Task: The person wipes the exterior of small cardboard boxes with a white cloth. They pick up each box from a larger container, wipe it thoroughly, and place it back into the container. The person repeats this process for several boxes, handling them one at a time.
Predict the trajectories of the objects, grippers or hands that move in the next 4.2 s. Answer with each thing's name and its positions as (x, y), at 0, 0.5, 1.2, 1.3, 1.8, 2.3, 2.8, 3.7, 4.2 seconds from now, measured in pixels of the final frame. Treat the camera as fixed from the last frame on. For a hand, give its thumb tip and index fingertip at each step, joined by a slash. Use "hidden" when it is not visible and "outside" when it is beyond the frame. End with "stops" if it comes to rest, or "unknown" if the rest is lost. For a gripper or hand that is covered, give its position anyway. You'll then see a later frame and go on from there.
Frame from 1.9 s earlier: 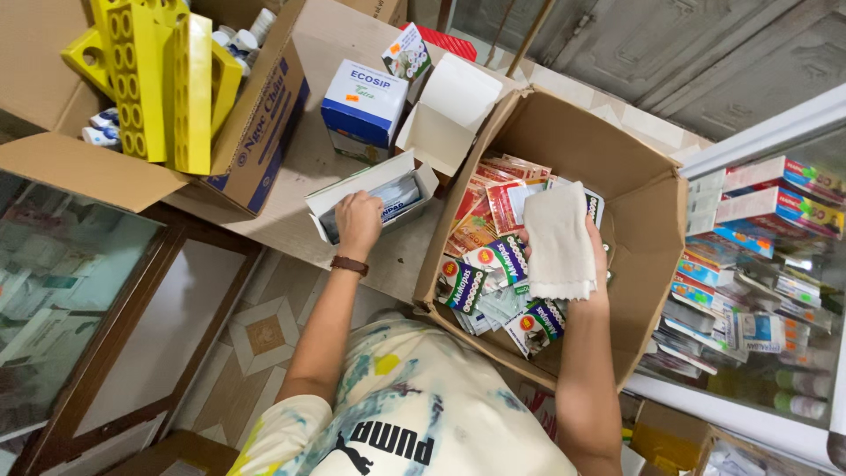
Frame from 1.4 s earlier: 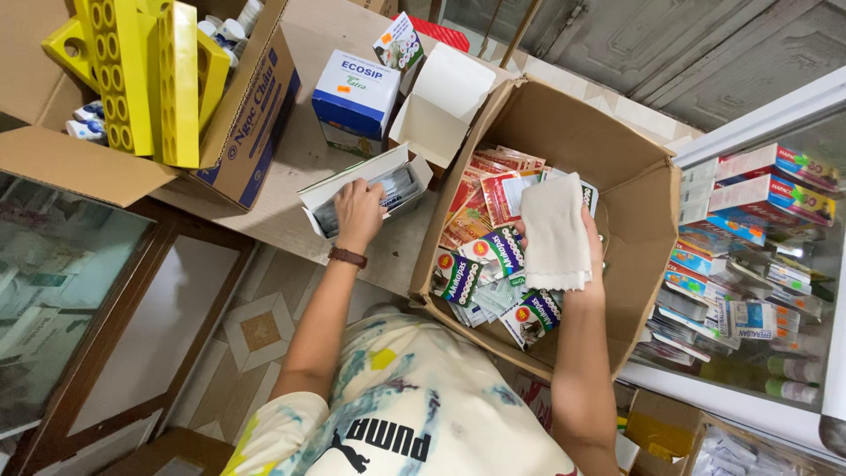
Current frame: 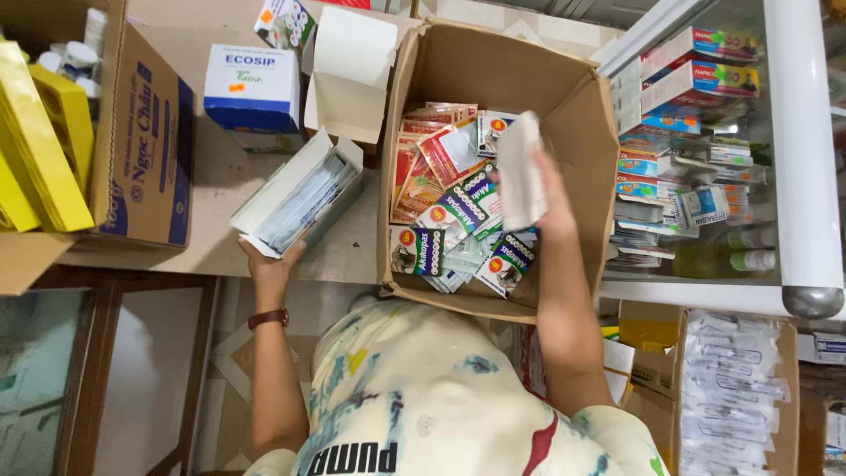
white cloth: (520, 172) (454, 196) (476, 233) stops
green and blue Sarsenpad box: (300, 196) (279, 193) (393, 152) (402, 146) (424, 155) (414, 161) (410, 165) (409, 169) (419, 170)
left hand: (301, 243)/(260, 228) (279, 236)/(237, 221) (339, 188)/(305, 127) (349, 183)/(313, 118) (365, 198)/(344, 136) (348, 175)/(333, 141) (336, 167)/(306, 148) (357, 192)/(344, 173) (368, 190)/(335, 116)
right hand: (536, 152)/(510, 148) (447, 221)/(455, 182) (479, 189)/(527, 136) (480, 190)/(532, 133) (478, 175)/(488, 128) (490, 172)/(489, 109) (499, 162)/(515, 124) (484, 202)/(483, 183) (483, 207)/(493, 178)

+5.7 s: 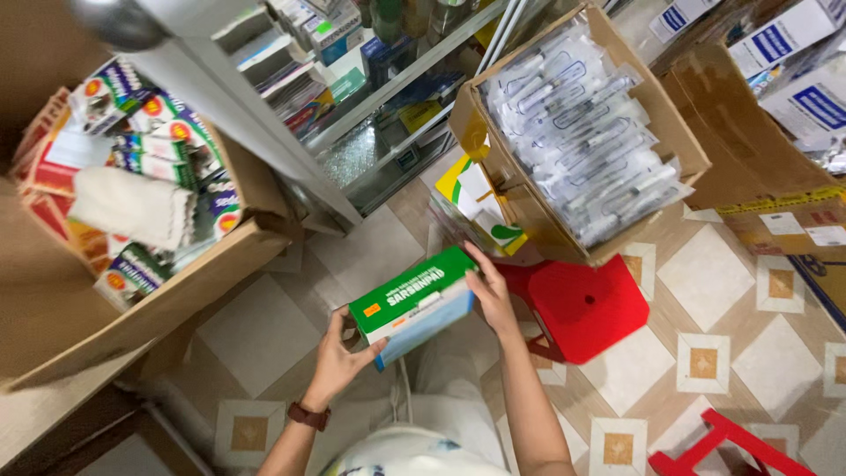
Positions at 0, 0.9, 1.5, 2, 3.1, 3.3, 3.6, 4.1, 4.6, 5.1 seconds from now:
white cloth: (132, 208) (132, 208) (132, 208) (132, 208) (132, 208) (132, 208) (132, 208) (132, 208) (132, 208) (176, 250)
green and blue Sarsenpad box: (415, 304) (425, 188) (433, 115) (444, 71) (449, 142) (449, 142) hidden hidden hidden hidden
left hand: (384, 339)/(359, 306) (411, 191)/(385, 180) (420, 117)/(394, 102) (424, 76)/(408, 66) (446, 217)/(448, 205) (450, 225)/(452, 215) (444, 282)/(448, 273) (333, 330)/(332, 334) (233, 394)/(237, 386) (120, 431)/(123, 421)
right hand: (466, 274)/(469, 244) (472, 210)/(475, 191) (467, 218)/(473, 198) (466, 223)/(471, 203) (457, 247)/(463, 223) (451, 260)/(455, 236) (448, 253)/(448, 232) (399, 337)/(399, 320) (242, 375)/(225, 352) (201, 275)/(170, 228)

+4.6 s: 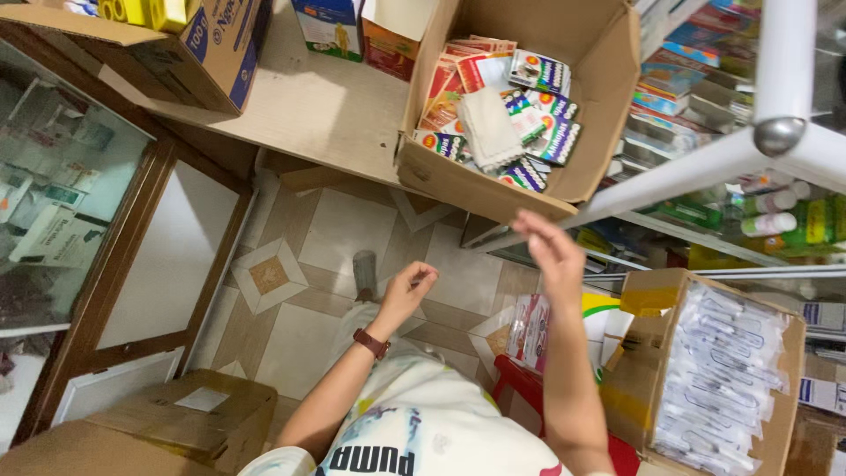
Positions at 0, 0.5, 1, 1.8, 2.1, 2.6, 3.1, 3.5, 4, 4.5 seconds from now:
white cloth: (490, 128) (416, 169) (424, 166) (464, 168) (460, 168) (459, 156) (452, 163) (457, 160) (467, 166) (487, 157)
open Akitopas carton with printed lid: hidden (235, 39) (235, 39) (260, 38) outside outside (301, 193) (303, 191) (297, 146) (297, 146)
left hand: (432, 274)/(433, 272) (346, 249)/(346, 246) (355, 216)/(355, 213) (263, 53)/(266, 60) outside outside (270, 169)/(268, 163) (273, 178)/(276, 173) (311, 169)/(313, 163) (426, 209)/(427, 208)
right hand: (529, 238)/(524, 219) (418, 195)/(421, 155) (430, 186)/(422, 155) (472, 158)/(463, 155) (466, 159)/(463, 149) (466, 147)/(452, 134) (460, 154)/(447, 146) (472, 147)/(443, 144) (480, 149)/(453, 153) (504, 139)/(472, 135)

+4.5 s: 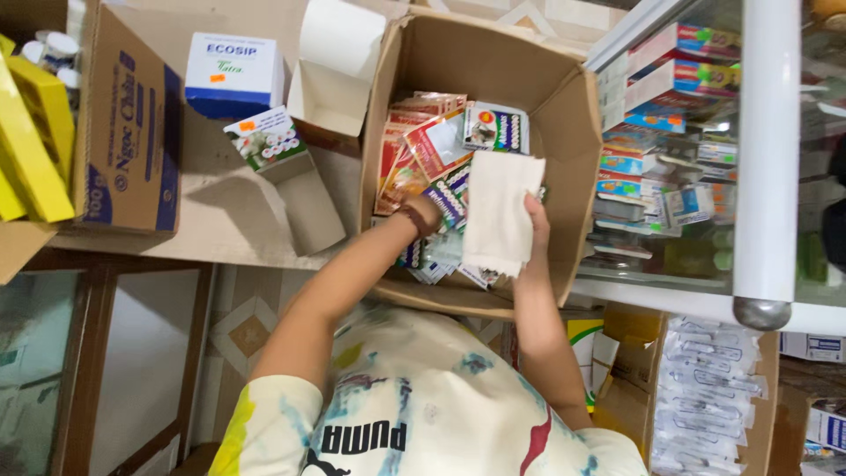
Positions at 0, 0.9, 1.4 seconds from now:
white cloth: (502, 212) (503, 181) (461, 165)
green and purple Akitopas packet: (452, 196) (467, 176) (443, 146)
left hand: (431, 222)/(432, 220) (458, 164)/(448, 156) (415, 119)/(447, 103)
right hand: (527, 195)/(493, 174) (492, 201)/(521, 164) (443, 190)/(462, 151)

